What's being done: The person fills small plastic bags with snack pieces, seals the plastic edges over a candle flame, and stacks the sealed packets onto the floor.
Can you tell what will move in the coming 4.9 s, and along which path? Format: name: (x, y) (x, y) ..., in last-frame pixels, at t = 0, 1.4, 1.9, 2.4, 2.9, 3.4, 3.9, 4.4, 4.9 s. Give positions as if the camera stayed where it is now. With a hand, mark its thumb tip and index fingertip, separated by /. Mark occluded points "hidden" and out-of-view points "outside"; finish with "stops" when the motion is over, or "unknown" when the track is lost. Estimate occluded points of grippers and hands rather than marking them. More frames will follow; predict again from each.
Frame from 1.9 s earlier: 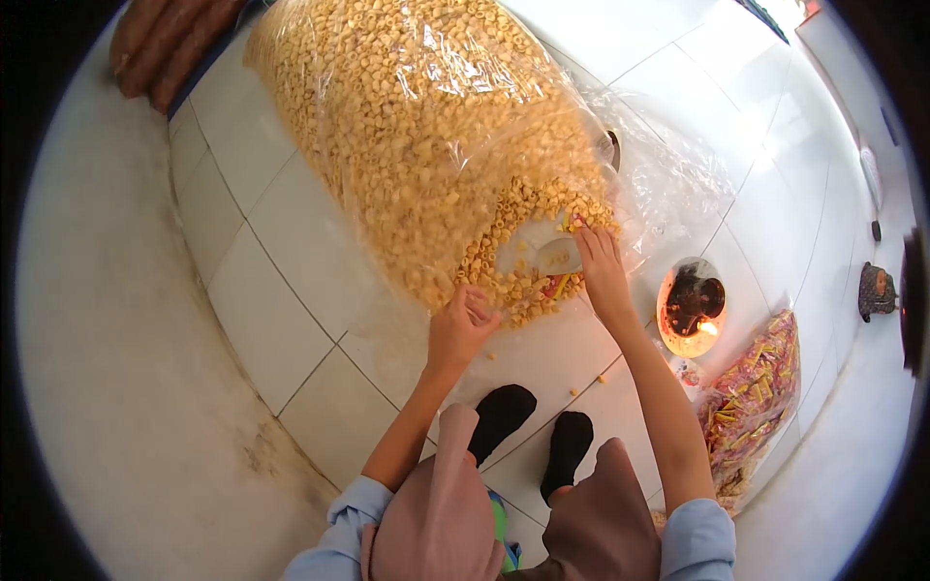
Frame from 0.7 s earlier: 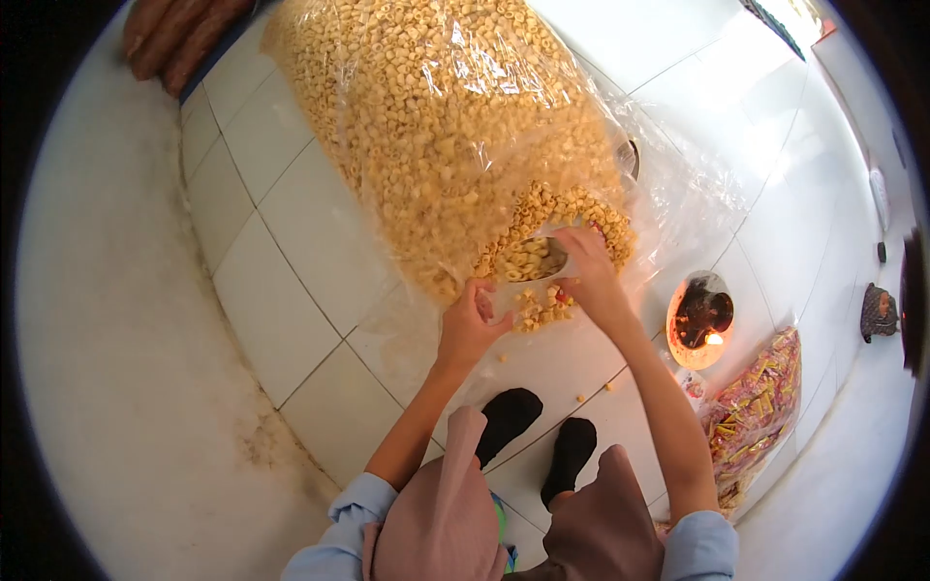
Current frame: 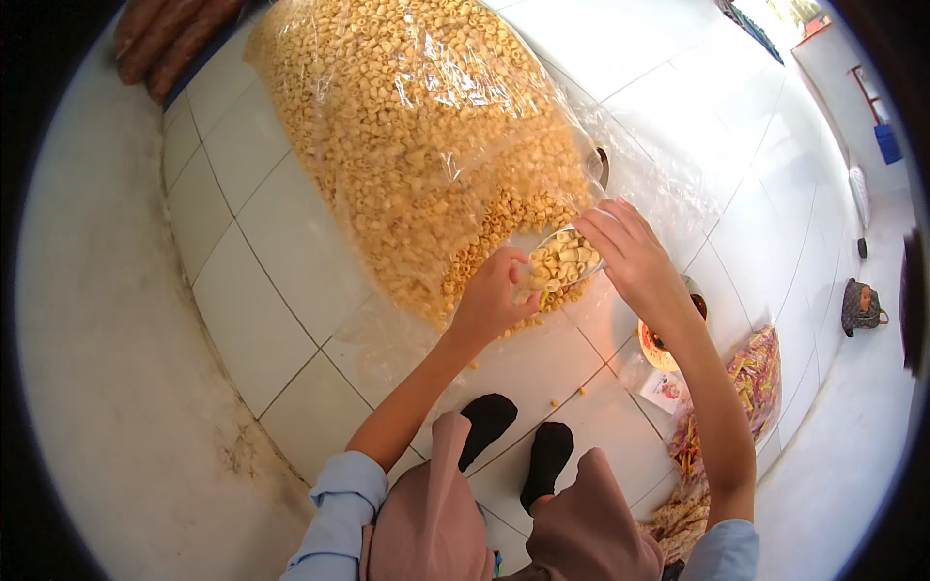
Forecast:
white plastic scoop: (571, 256) (567, 247) (562, 244) (562, 244) (562, 244) (562, 244) (567, 251) (600, 238) (557, 241)
small clear plastic snack bag: (526, 279) (502, 284) (512, 289) (530, 271) (537, 272) (533, 278) (516, 274) (507, 275) (481, 283)
left hand: (540, 296)/(521, 259) (497, 304)/(485, 271) (495, 304)/(490, 289) (544, 295)/(525, 242) (530, 294)/(522, 265) (536, 296)/(534, 250) (515, 291)/(503, 269) (504, 289)/(492, 269) (491, 288)/(478, 269)
right hand: (611, 260)/(588, 223) (568, 272)/(593, 242) (532, 272)/(542, 269) (551, 268)/(553, 260) (575, 269)/(559, 260) (552, 280)/(540, 268) (572, 260)/(586, 242) (603, 258)/(623, 231) (561, 267)/(568, 229)

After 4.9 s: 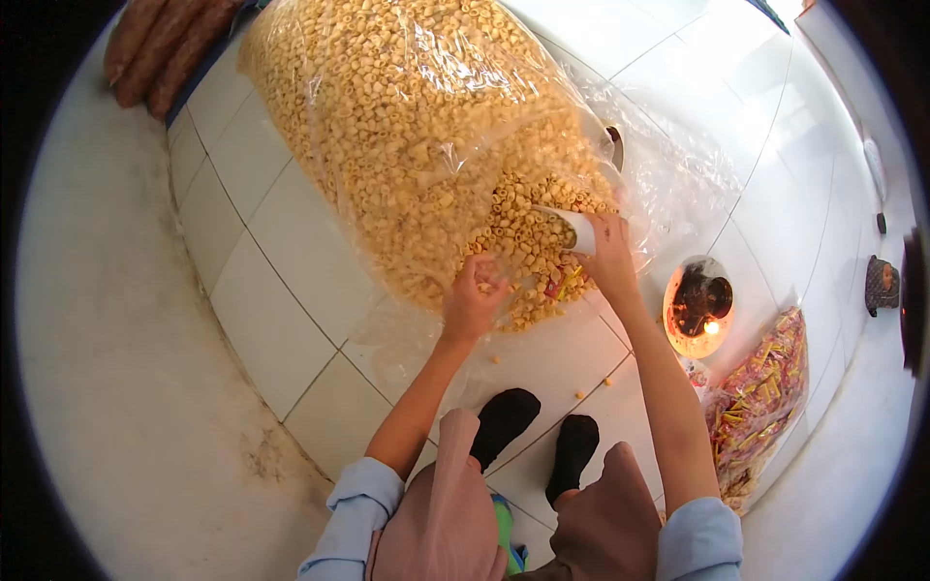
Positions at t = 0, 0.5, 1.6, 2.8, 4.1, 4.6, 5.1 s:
white plastic scoop: (571, 229) (555, 233) (571, 238) (596, 234) (598, 214) (600, 213) (576, 237)
small clear plastic snack bag: (496, 276) (488, 271) (485, 278) (532, 258) (515, 253) (516, 247) (520, 247)
left hand: (506, 281)/(491, 262) (499, 280)/(485, 261) (495, 284)/(481, 262) (536, 279)/(522, 243) (530, 271)/(509, 238) (521, 265)/(499, 237) (531, 269)/(511, 239)
right hand: (578, 255)/(583, 215) (569, 257)/(567, 221) (592, 262)/(580, 224) (640, 261)/(613, 200) (624, 247)/(632, 185) (627, 245)/(627, 185) (545, 269)/(552, 228)

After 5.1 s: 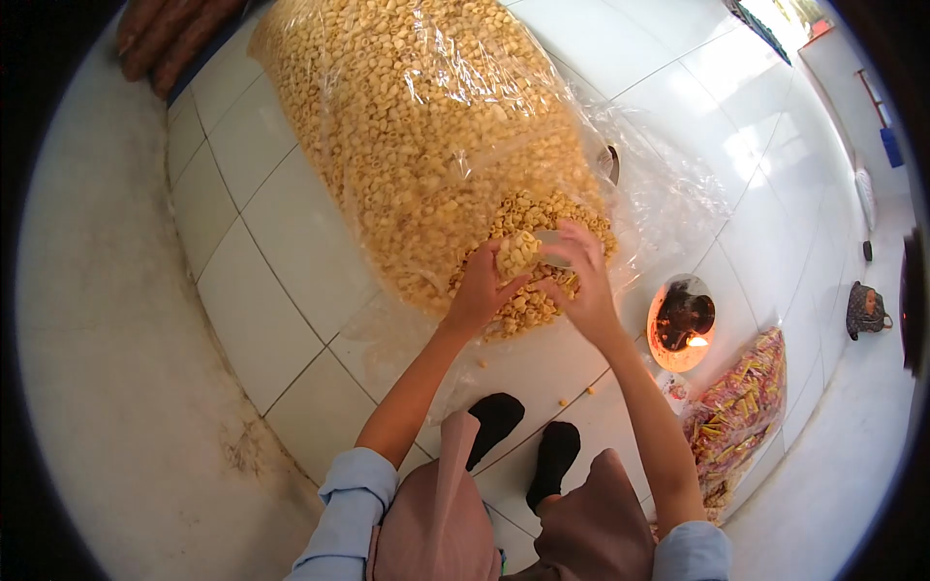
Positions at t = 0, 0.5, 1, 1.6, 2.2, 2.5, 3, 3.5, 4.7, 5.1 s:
small clear plastic snack bag: (517, 254) (539, 262) (647, 302) hidden hidden hidden (719, 539) (695, 578) (734, 470) (692, 438)
left hand: (527, 276)/(509, 246) (550, 293)/(533, 245) (642, 326)/(645, 282) unknown
right hand: (543, 276)/(553, 238) (577, 267)/(581, 259) (720, 314)/(729, 305) unknown

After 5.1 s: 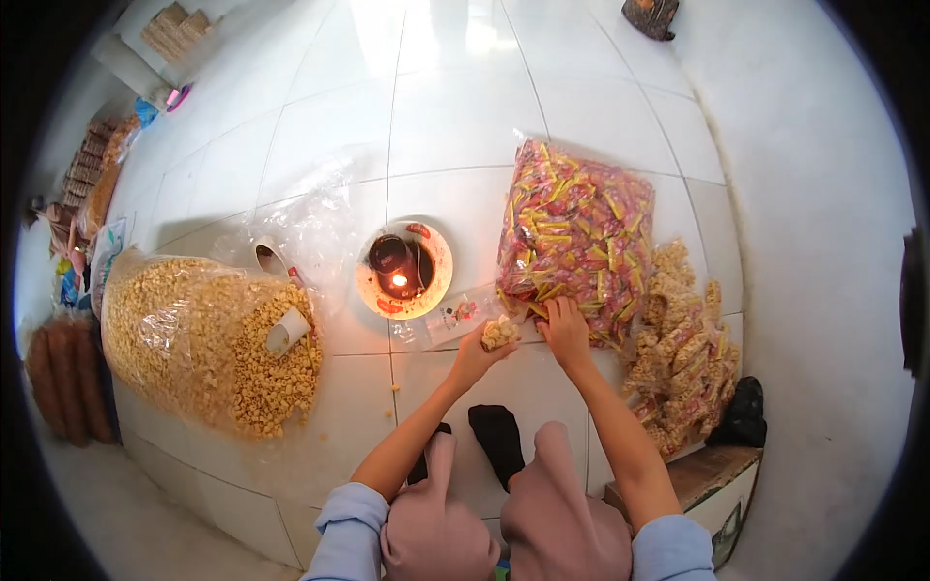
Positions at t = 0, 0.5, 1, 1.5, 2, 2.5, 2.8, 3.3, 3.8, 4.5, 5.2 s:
small clear plastic snack bag: (500, 333) (486, 331) (287, 547) (243, 504) (266, 540) (256, 549) (269, 505) (244, 512) (241, 503) (251, 499) (252, 473)
red and yellow seasoning sachet: hidden (654, 296) hidden (192, 509) (215, 527) (222, 507) (225, 476) (208, 481) (212, 476) (223, 473) (222, 444)
left hand: (514, 343)/(507, 331) (512, 355)/(496, 319) outside/(339, 543) (293, 508)/(258, 436) (258, 530)/(276, 489) (168, 530)/(237, 527) (199, 466)/(255, 455) (207, 492)/(228, 460) (248, 484)/(248, 437) (293, 524)/(261, 460) (288, 505)/(240, 440)
right hand: (545, 317)/(550, 306) (636, 288)/(640, 270) unknown

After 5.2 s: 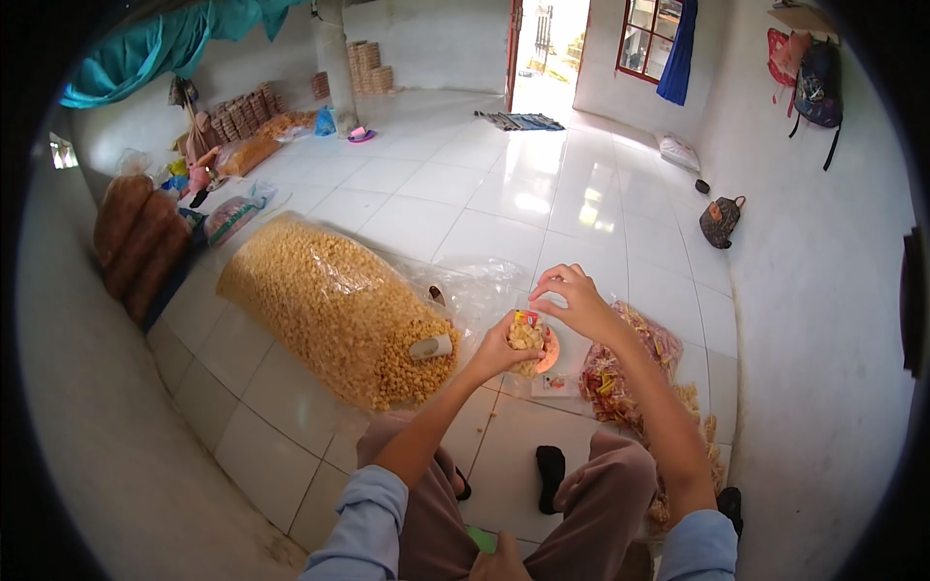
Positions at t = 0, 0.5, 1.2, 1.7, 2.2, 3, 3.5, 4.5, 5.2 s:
white plastic scoop: (430, 347) (430, 347) (430, 347) (430, 347) (429, 347) (408, 314) (410, 309) (426, 347) (426, 347)
small clear plastic snack bag: (526, 338) (514, 324) (421, 316) (420, 361) (403, 372) (398, 358) (397, 353) (410, 365) (415, 371)
red and yellow seasoning sachet: (527, 318) (521, 300) (417, 306) hidden hidden hidden hidden hidden hidden
left hand: (541, 354)/(533, 322) (527, 342)/(524, 322) (431, 323)/(427, 305) (432, 363)/(424, 356) (413, 371)/(406, 366) (410, 359)/(399, 350) (406, 356)/(397, 350) (397, 346)/(399, 349) (401, 356)/(405, 360)
right hand: (536, 315)/(540, 308) (526, 312)/(531, 303) (417, 296)/(418, 292) (426, 318)/(426, 315) (442, 345)/(432, 329) (425, 309)/(406, 294) (425, 307)/(405, 290) (408, 349)/(409, 351) (413, 351)/(413, 356)

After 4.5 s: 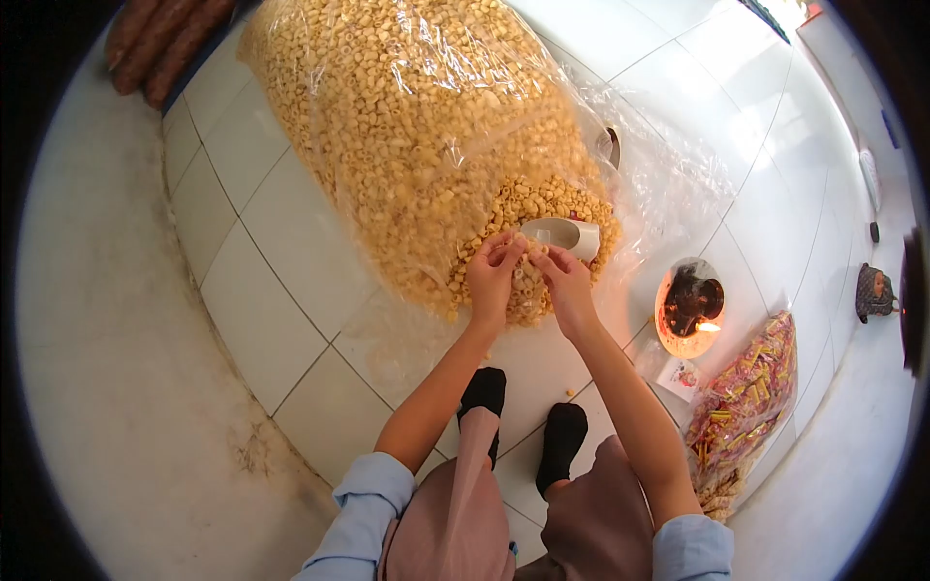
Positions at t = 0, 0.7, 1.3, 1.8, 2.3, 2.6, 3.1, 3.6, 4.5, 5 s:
small clear plastic snack bag: (527, 283) (529, 293) (528, 298) (529, 284) (527, 293) (524, 299) (534, 298) (596, 286) (547, 322) (555, 319)
left hand: (520, 237)/(517, 235) (517, 254)/(520, 260) (509, 256)/(511, 257) (518, 248)/(515, 255) (520, 256)/(516, 255) (516, 259)/(513, 257) (518, 254)/(513, 260) (573, 240)/(566, 246) (538, 280)/(534, 293) (542, 276)/(543, 280)
right hand: (538, 251)/(535, 248) (542, 252)/(538, 258) (536, 255)/(529, 259) (543, 250)/(536, 250) (540, 252)/(538, 258) (537, 260)/(534, 263) (552, 255)/(550, 259) (582, 308)/(618, 286) (558, 278)/(549, 284) (557, 276)/(555, 274)

